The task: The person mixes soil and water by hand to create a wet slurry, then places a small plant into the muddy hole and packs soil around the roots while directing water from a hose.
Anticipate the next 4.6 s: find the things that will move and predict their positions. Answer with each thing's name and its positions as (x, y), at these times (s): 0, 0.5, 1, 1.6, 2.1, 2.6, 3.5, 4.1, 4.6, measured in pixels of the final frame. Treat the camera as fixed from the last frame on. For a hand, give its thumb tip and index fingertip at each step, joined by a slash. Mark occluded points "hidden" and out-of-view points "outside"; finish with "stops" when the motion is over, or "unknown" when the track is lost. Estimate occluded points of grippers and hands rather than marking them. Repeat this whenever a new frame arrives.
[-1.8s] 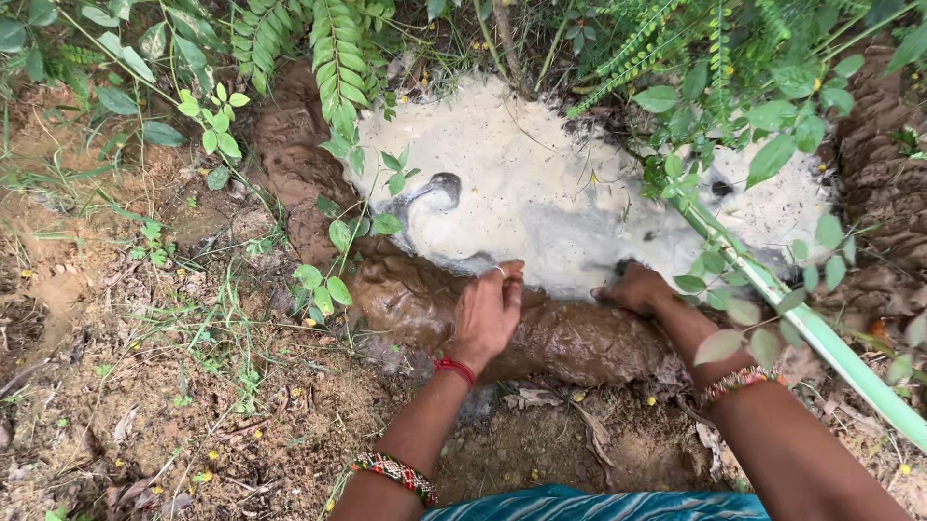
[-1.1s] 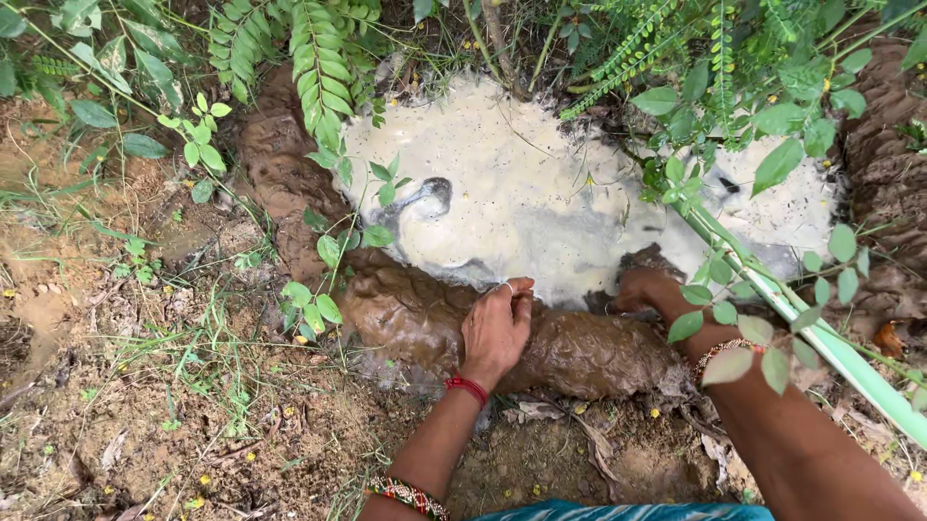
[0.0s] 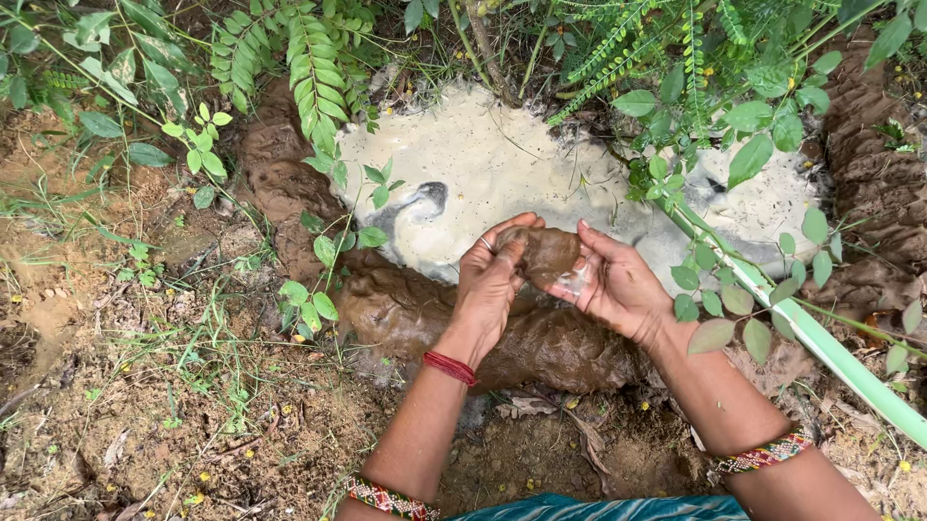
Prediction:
lump of wet brown mud: (543, 253) (545, 246) (549, 250) (534, 248) (534, 242) (525, 239) (507, 233) (567, 246) (565, 250)
left hand: (524, 238)/(530, 219) (557, 252)/(541, 215) (522, 234)/(535, 210) (516, 233)/(523, 214) (505, 229)/(527, 210) (604, 236)/(553, 188) (435, 197)/(517, 186) (535, 226)/(575, 226) (490, 202)/(569, 226)
right hand: (586, 222)/(556, 233) (602, 211)/(547, 235) (590, 213)/(558, 227) (543, 251)/(537, 233) (541, 238)/(539, 211) (632, 203)/(553, 202) (583, 213)/(559, 199) (634, 188)/(564, 199) (666, 180)/(551, 186)

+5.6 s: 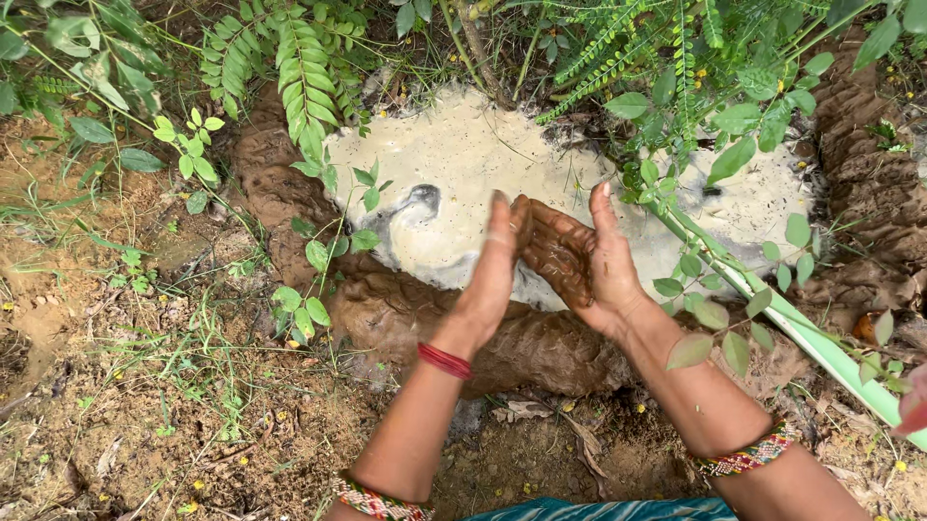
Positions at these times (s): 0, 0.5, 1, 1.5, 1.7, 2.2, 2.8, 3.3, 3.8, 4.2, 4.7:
left hand: (497, 198)/(519, 200) (501, 203)/(502, 198) (537, 228)/(539, 217) (545, 246)/(535, 221) (526, 233)/(528, 217) (525, 241)/(530, 226) (519, 238)/(531, 227) (525, 230)/(529, 225) (509, 199)/(529, 215) (473, 187)/(522, 200) (509, 210)/(536, 221)
right hand: (613, 185)/(525, 206) (585, 197)/(526, 229) (558, 235)/(550, 219) (559, 226)/(549, 223) (585, 209)/(555, 216) (557, 236)/(552, 221) (555, 244)/(551, 208) (565, 236)/(572, 227) (532, 258)/(532, 211) (590, 209)/(553, 211) (581, 263)/(595, 241)

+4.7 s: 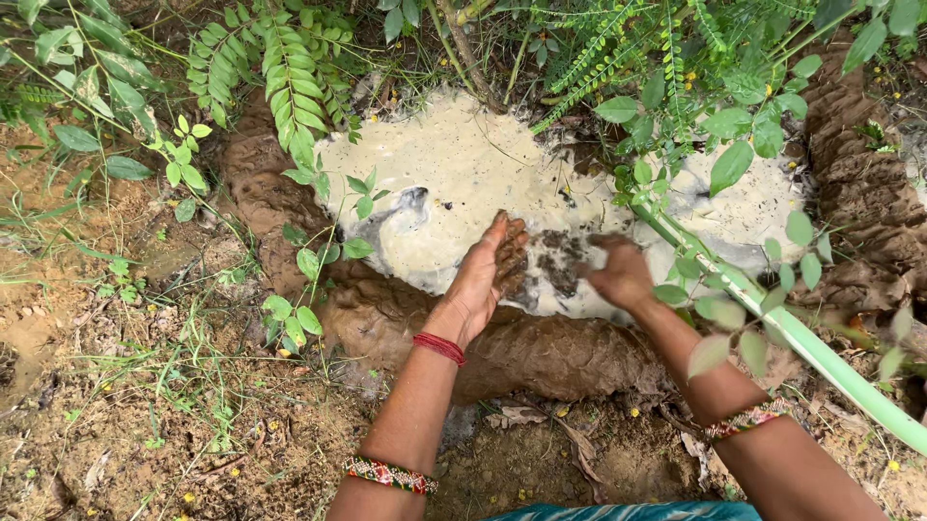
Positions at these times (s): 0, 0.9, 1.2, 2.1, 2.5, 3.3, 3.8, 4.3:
green garden hose: (779, 321) (680, 278) (656, 323) (652, 330) (703, 364) (661, 331) stops
left hand: (499, 215)/(527, 224) (494, 227)/(515, 229) (529, 222)/(538, 215) (543, 185)/(551, 185) (570, 216)/(590, 229) (592, 259)/(583, 244) (590, 255)/(589, 247) (573, 250)/(573, 248)
right hand: (573, 266)/(587, 243) (660, 292)/(669, 258) (660, 350)/(655, 309) (688, 378)/(688, 364) (670, 324)/(669, 315) (539, 184)/(529, 206) (517, 198)/(501, 212) (550, 217)/(535, 217)

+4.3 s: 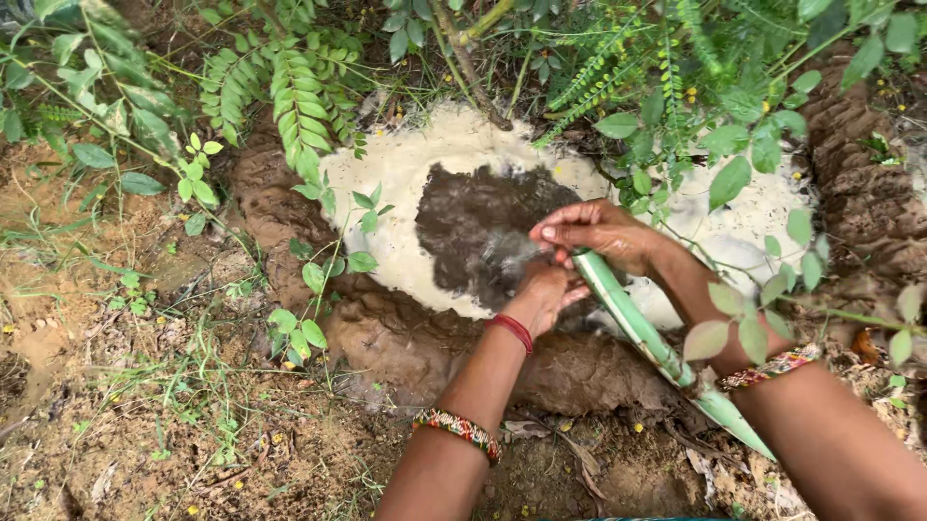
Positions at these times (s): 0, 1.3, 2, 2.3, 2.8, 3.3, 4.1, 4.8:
left hand: (575, 264)/(575, 263) (548, 217)/(567, 241) (557, 220)/(567, 235) (550, 231)/(565, 238) (534, 229)/(543, 234) (525, 221)/(534, 211) (531, 222)/(542, 235) (507, 231)/(514, 243)
right hand: (550, 234)/(536, 233) (554, 201)/(554, 236) (555, 199)/(551, 213) (553, 234)/(550, 243) (563, 246)/(553, 247) (540, 239)/(545, 253) (591, 252)/(583, 264) (597, 257)/(588, 256)

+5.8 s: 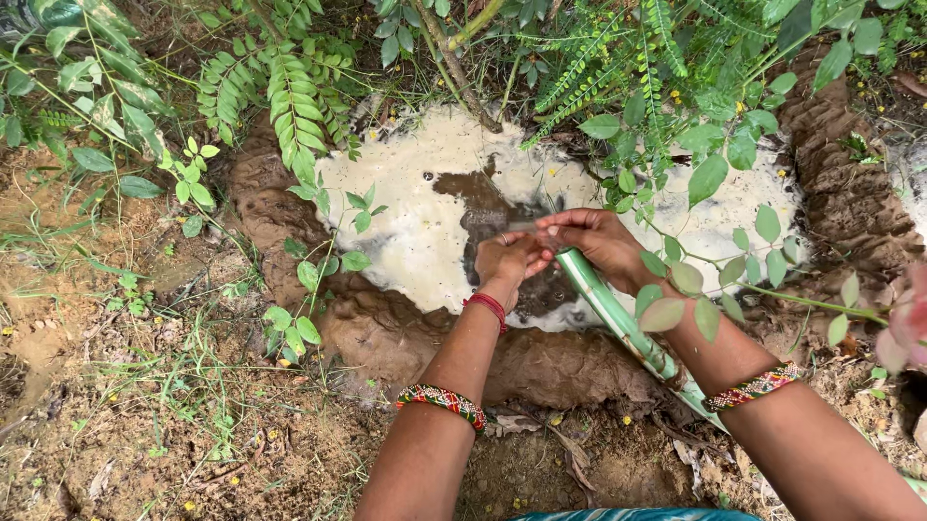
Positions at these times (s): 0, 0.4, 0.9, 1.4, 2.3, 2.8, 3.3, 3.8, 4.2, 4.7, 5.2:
green garden hose: (643, 346) (645, 345) (645, 346) (645, 346) (647, 356) (667, 348) (609, 322) (284, 338) (320, 370) (321, 364) (312, 369)
left hand: (530, 235)/(536, 238) (529, 234)/(534, 235) (533, 232)/(540, 235) (537, 227)/(548, 230) (548, 250)/(558, 264) (591, 277)/(588, 275) (523, 242)/(524, 254) outside (69, 276)/(103, 293) (184, 358)/(177, 373) (97, 347)/(85, 354)
right hand: (554, 231)/(542, 224) (564, 228)/(549, 222) (564, 227)/(554, 223) (566, 231)/(554, 227) (584, 316)/(588, 287) (609, 315)/(616, 279) (538, 306)/(558, 260) (9, 262)/(27, 243) (155, 365)/(147, 340) (200, 339)/(197, 328) (178, 351)/(183, 329)

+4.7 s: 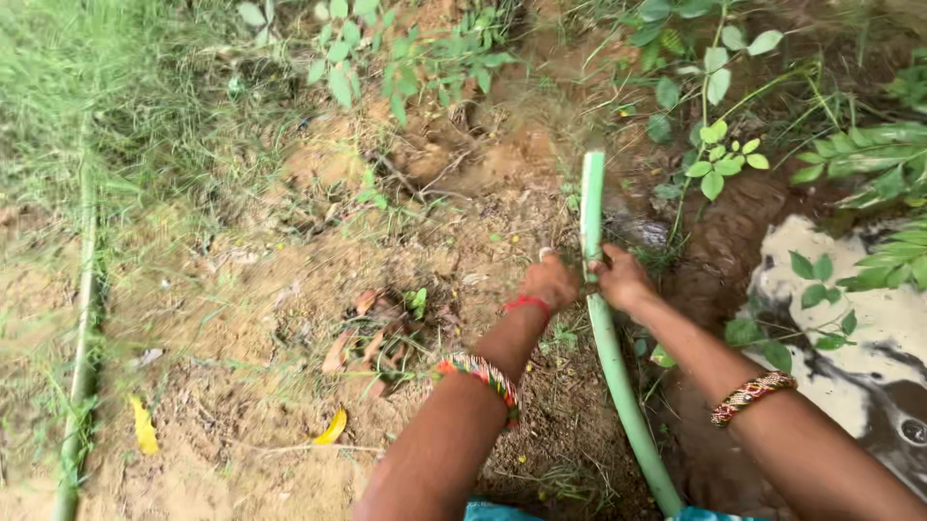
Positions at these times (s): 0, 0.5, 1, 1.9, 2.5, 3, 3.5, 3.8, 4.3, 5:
green garden hose: (608, 347) (608, 349) (640, 335) (584, 236) (614, 226) (617, 248) (609, 237) stops
left hand: (571, 265)/(549, 264) (558, 219)/(541, 211) (478, 176)/(471, 173) (444, 128)/(441, 134) (490, 146)/(488, 143) (432, 165)/(439, 145) (446, 176)/(448, 179) (469, 161)/(464, 172) (508, 123)/(501, 142) (538, 105)/(540, 78)
right hand: (593, 267)/(592, 254) (587, 267)/(594, 252) (605, 240)/(604, 243) (546, 141)/(544, 144) (598, 142)/(604, 141) (592, 200)/(597, 167) (531, 149)/(545, 124) (525, 115)/(539, 99) (523, 89)/(554, 85) (545, 109)/(566, 119)

